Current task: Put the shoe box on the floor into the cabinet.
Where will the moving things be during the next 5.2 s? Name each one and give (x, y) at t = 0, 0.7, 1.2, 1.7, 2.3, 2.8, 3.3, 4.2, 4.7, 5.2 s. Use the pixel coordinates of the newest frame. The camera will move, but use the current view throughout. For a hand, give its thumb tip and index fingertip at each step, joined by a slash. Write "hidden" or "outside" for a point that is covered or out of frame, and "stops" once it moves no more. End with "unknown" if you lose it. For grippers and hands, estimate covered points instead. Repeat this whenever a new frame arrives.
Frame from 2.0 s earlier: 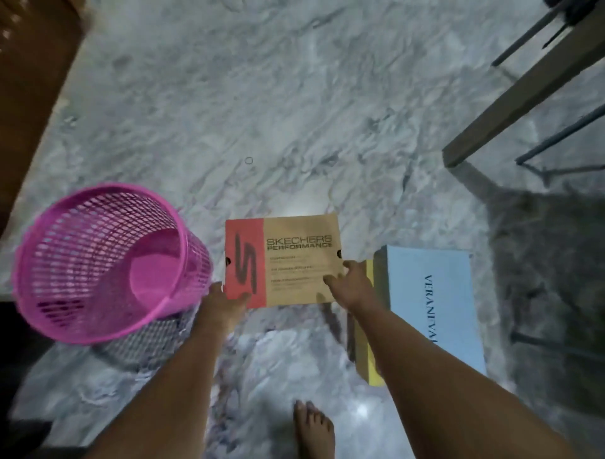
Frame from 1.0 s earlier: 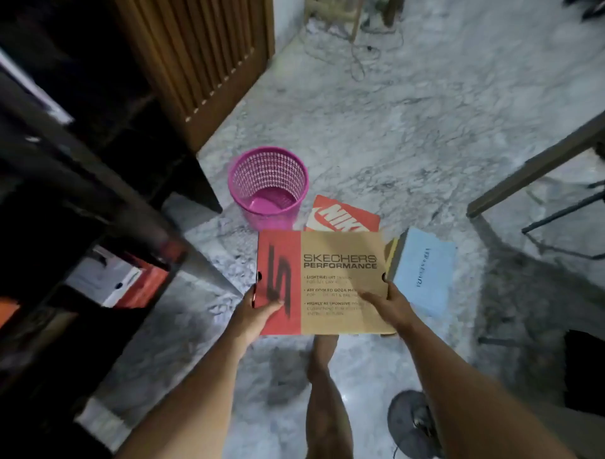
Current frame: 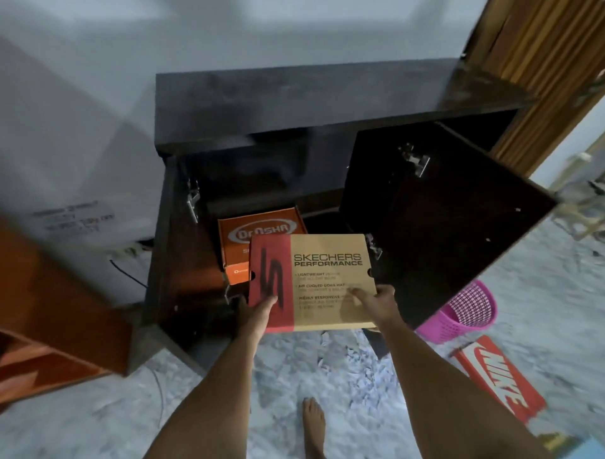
tan and red Skechers shoe box: (312, 282) (262, 218) (265, 236) stops
red Nike shoe box: (498, 380) (498, 380) (498, 380) (498, 380) (498, 380) (499, 377) (493, 378) (466, 384) (354, 317) (307, 227)
left hand: (279, 295)/(257, 294) (245, 230)/(223, 233) (293, 260)/(284, 257) (417, 334)/(409, 339) (542, 384)/(512, 373) (490, 365)/(477, 349) (487, 360)/(474, 353) (413, 372)/(411, 358) (297, 320)/(285, 306) (262, 243)/(245, 240)
right hand: (348, 293)/(372, 293) (291, 229)/(295, 221) (308, 255)/(325, 249) (445, 368)/(465, 362) (577, 434)/(585, 443) (531, 403)/(541, 418) (521, 398)/(525, 411) (515, 434)/(525, 439) (399, 347)/(422, 347) (346, 240)/(369, 239)

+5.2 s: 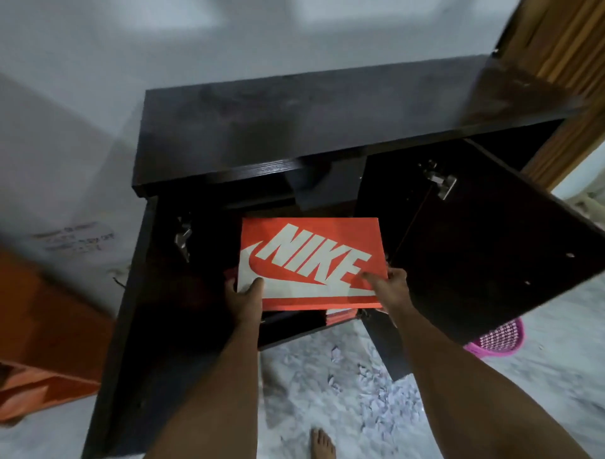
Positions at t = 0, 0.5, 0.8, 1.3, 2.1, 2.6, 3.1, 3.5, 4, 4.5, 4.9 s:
red Nike shoe box: (312, 263) (267, 220) (269, 221) stops
light blue Veranevada shoe box: outside outside outside outside outside outside outside outside outside (425, 427) (385, 340)
left hand: (262, 280)/(244, 274) (239, 247)/(222, 245) (240, 248)/(224, 243) (317, 296)/(312, 294) outside outside outside outside outside outside/(411, 446) (381, 386)/(365, 362)
right hand: (357, 276)/(383, 271) (305, 225)/(317, 222) (306, 225)/(318, 221) (361, 293)/(374, 298) outside outside outside outside outside outside (399, 380)/(412, 374)

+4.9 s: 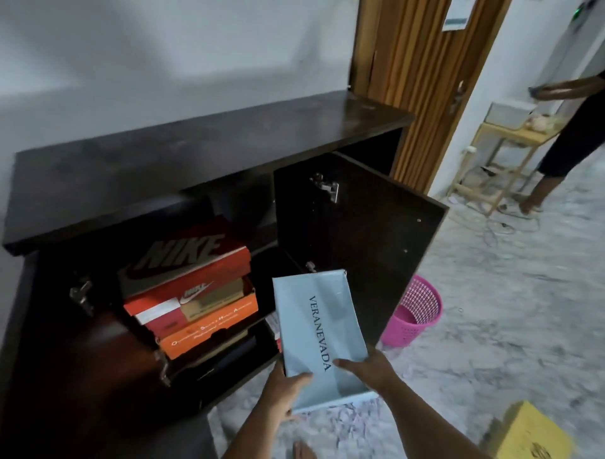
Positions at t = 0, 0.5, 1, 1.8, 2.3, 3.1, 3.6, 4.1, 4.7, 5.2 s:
light blue Veranevada shoe box: (321, 339) (288, 296) (269, 282) (270, 265) stops
yellow Lace Lynelle shoe box: (532, 435) (532, 435) (532, 435) (532, 435) (532, 435) (532, 435) (530, 453) (484, 421) (337, 374) (298, 302)
left hand: (316, 376)/(300, 360) (285, 297)/(277, 295) (281, 290)/(273, 283) (392, 370)/(385, 350) (560, 424)/(549, 392) (518, 438)/(501, 423) (527, 458)/(507, 446) (492, 436)/(471, 425) (344, 409)/(319, 389) (299, 304)/(274, 302)
right hand: (333, 366)/(344, 357) (305, 288)/(310, 286) (287, 266)/(291, 264) (401, 369)/(411, 364) (587, 443)/(598, 445) (549, 457)/outside outside (510, 445)/(517, 439) (362, 418)/(367, 405) (310, 300)/(316, 290)

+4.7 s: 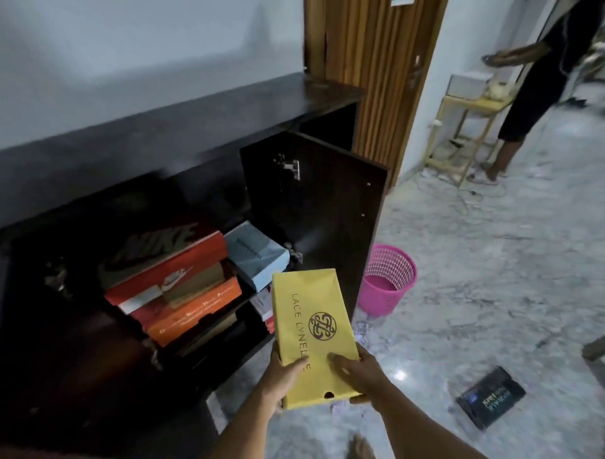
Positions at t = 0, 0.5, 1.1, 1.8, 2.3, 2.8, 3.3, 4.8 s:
yellow Lace Lynelle shoe box: (314, 335) (276, 276) (253, 244) stops
black Skechers GoWalk shoe box: (491, 397) (491, 397) (491, 397) (491, 397) (491, 397) (491, 397) (482, 405) (305, 318)
left hand: (314, 356)/(294, 345) (273, 277)/(251, 278) (259, 255)/(250, 254) (343, 315)/(336, 307) (493, 364)/(484, 347) (516, 385)/(507, 380) (488, 391)/(480, 390) (306, 337)/(296, 342)
right hand: (332, 362)/(337, 353) (283, 272)/(289, 262) (267, 236)/(275, 235) (370, 303)/(389, 307) (515, 374)/(524, 393) (532, 387)/(537, 403) (492, 395)/(495, 404) (303, 336)/(310, 339)

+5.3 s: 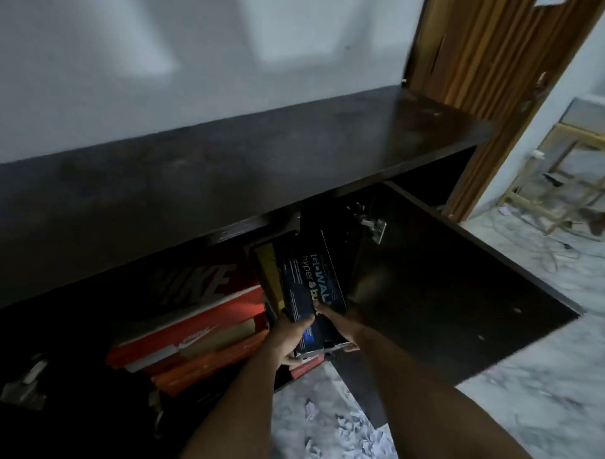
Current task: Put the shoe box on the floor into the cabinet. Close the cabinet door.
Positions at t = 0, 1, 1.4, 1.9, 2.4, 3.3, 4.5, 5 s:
black Skechers GoWalk shoe box: (310, 289) (291, 266) (285, 274) (285, 298) stops
dark cabinet door: (76, 431) (76, 431) (76, 431) (76, 431) (129, 428) (185, 403) (143, 384) (188, 343)
left hand: (315, 312)/(298, 315) (301, 307)/(278, 289) (283, 337)/(265, 307) (232, 446)/(239, 393) (18, 355)/(12, 276) (12, 321)/(24, 267) (34, 304)/(34, 252) (192, 273)/(155, 203)
right hand: (313, 302)/(324, 308) (305, 287)/(325, 276) (305, 320)/(327, 306) outside/(303, 430) outside (98, 457)/(173, 400) (120, 316)/(206, 266) (373, 256)/(406, 219)

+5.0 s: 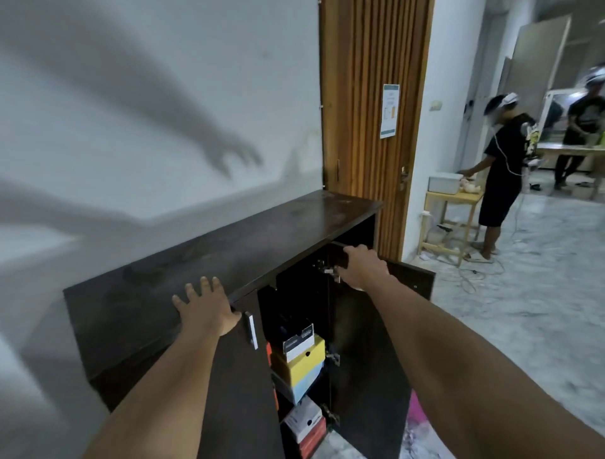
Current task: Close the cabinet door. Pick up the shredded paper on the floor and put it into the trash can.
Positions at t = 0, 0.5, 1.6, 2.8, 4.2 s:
dark cabinet door: (373, 350) (373, 340) (302, 327) (291, 318) hidden
left hand: (242, 310)/(212, 276) (260, 290)/(239, 258) (252, 285)/(242, 260) (259, 277)/(257, 270) outside
right hand: (337, 271)/(347, 252) (403, 277)/(395, 265) (308, 292)/(300, 304) (276, 324)/(302, 303) outside

